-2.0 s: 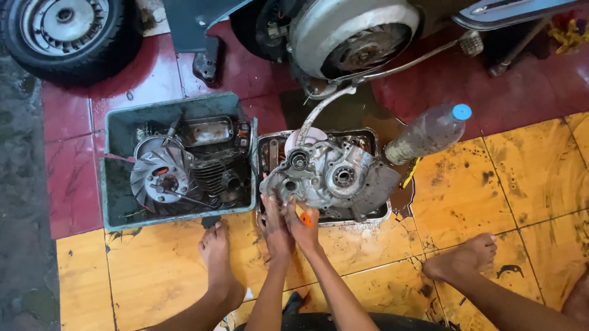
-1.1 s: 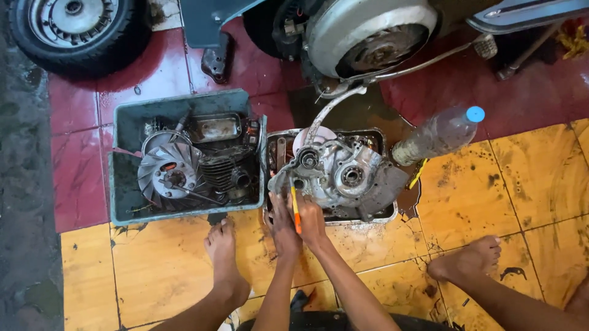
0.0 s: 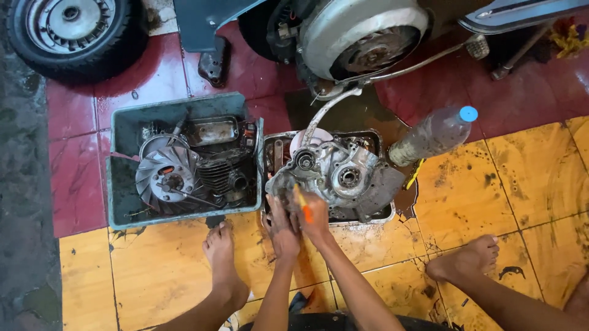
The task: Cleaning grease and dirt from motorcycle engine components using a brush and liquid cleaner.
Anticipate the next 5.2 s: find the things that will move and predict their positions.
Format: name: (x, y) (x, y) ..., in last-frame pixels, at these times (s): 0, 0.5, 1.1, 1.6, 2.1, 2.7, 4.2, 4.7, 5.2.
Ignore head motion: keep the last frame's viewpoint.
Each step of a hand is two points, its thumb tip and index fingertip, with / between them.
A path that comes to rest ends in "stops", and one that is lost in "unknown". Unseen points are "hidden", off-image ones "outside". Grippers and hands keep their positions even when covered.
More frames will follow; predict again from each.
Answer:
brush with orange and yellow handle: (302, 202) (302, 198) (295, 185) (294, 182) (299, 199) (300, 202) (309, 222) (314, 206) (284, 207)
left hand: (290, 216)/(274, 199) (243, 278)/(229, 229) (249, 279)/(228, 228) (244, 276)/(228, 227) (244, 278)/(228, 225) (293, 213)/(277, 198) (291, 212)/(275, 198) (292, 214)/(275, 198) (242, 277)/(224, 227)
right hand: (296, 192)/(296, 210) (295, 188)/(291, 189) (294, 182)/(291, 196) (296, 182)/(289, 192) (291, 190)/(289, 201) (290, 200)/(293, 200) (294, 216)/(296, 224) (306, 201)/(304, 204) (275, 205)/(275, 214)

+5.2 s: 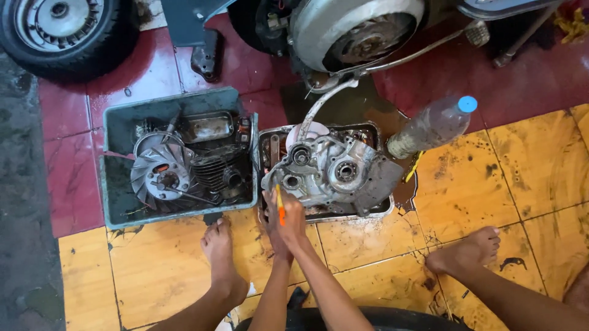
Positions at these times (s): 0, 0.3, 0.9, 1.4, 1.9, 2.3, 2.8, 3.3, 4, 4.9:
brush with orange and yellow handle: (280, 202) (318, 201) (283, 212) (295, 212) (307, 199) (299, 199) (309, 203) (307, 200) (322, 204) (311, 199)
left hand: (240, 273)/(221, 223) (289, 207)/(271, 193) (219, 235)/(211, 223) (277, 207)/(263, 194) (259, 196)/(257, 192) (276, 190)/(268, 160) (265, 182)/(274, 158) (263, 179)/(273, 161) (266, 172)/(274, 158) (270, 172)/(275, 161)
right hand: (271, 200)/(272, 209) (310, 201)/(308, 203) (274, 213)/(274, 212) (283, 210)/(288, 222) (295, 187)/(293, 195) (281, 203)/(282, 206) (299, 207)/(304, 216) (292, 190)/(288, 202) (316, 194)/(319, 195) (317, 203)/(317, 195)

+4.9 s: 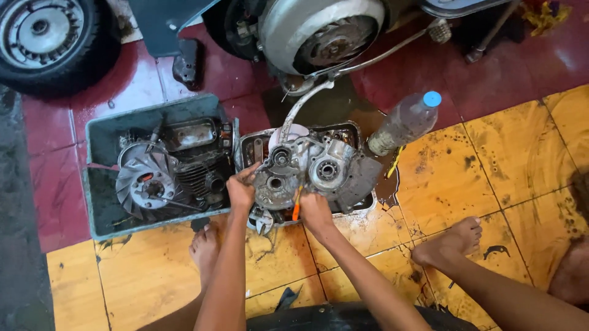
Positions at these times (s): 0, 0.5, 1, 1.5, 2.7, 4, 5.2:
brush with orange and yellow handle: (298, 200) (271, 209) (348, 195) (342, 188) (281, 223) (356, 185) (291, 206)
left hand: (255, 176)/(260, 164) (254, 175)/(259, 167) (254, 174)/(260, 166) (254, 176)/(259, 166) (253, 176)/(258, 167) (312, 184)/(299, 164) (258, 176)/(260, 162)
right hand: (305, 204)/(304, 196) (265, 219)/(269, 220) (326, 185)/(322, 197) (326, 186)/(325, 196) (284, 228)/(288, 230) (342, 172)/(338, 184) (278, 207)/(283, 215)

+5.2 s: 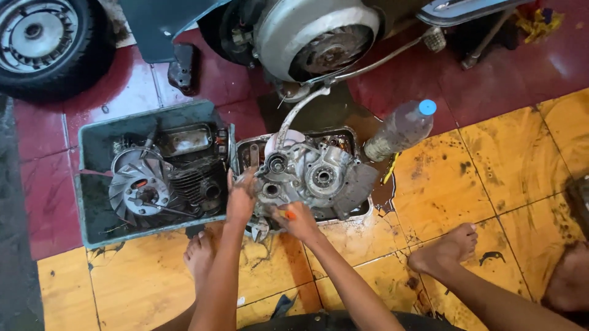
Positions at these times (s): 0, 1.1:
brush with orange and yellow handle: (285, 213) (352, 189)
right hand: (273, 215)/(278, 222) (343, 195)/(350, 200)

